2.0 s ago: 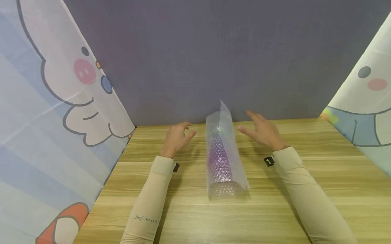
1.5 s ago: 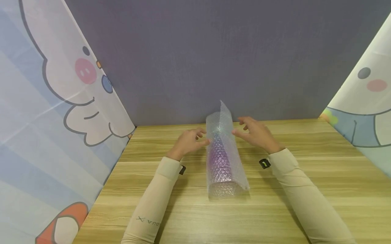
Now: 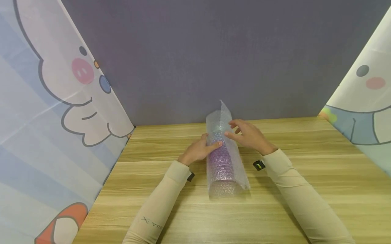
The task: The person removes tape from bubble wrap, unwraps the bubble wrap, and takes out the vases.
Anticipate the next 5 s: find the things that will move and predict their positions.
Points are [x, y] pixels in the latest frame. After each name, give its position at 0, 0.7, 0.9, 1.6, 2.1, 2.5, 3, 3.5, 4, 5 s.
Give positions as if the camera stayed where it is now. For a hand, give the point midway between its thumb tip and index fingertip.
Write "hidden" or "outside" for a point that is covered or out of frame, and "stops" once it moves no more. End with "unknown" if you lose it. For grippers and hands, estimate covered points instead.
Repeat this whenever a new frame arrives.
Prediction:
right hand: [228, 129] [220, 129] [219, 130] [222, 132] [223, 132] [223, 133] [224, 132] [225, 131] [226, 131] [229, 130]

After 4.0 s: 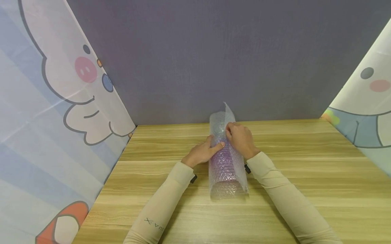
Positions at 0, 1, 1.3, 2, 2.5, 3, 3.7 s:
clear bubble wrap sheet: [227, 155] [227, 155] [227, 155] [228, 154] [231, 155] [235, 155] [238, 155]
right hand: [229, 132] [231, 131] [232, 131] [238, 129] [242, 127] [248, 128] [256, 133]

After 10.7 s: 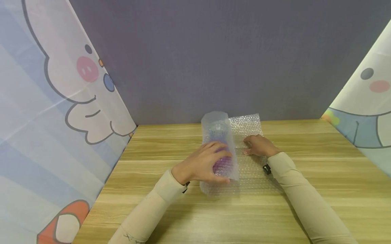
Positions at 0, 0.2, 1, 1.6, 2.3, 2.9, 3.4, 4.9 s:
left hand: [231, 171] [231, 170] [226, 162] [225, 149] [221, 153] [216, 152] [219, 153] [199, 148]

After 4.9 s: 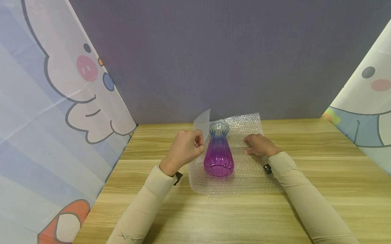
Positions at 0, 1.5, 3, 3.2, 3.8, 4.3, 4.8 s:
left hand: [199, 147] [195, 147] [195, 147] [195, 147] [192, 151] [190, 155] [188, 154]

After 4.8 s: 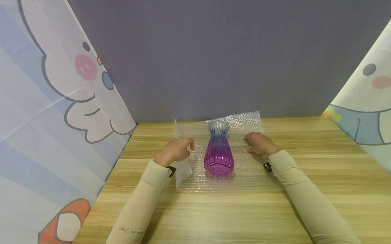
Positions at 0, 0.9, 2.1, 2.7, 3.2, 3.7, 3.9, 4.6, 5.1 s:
left hand: [188, 153] [183, 155] [173, 158] [168, 157] [167, 156] [183, 146] [189, 144] [196, 148] [196, 155]

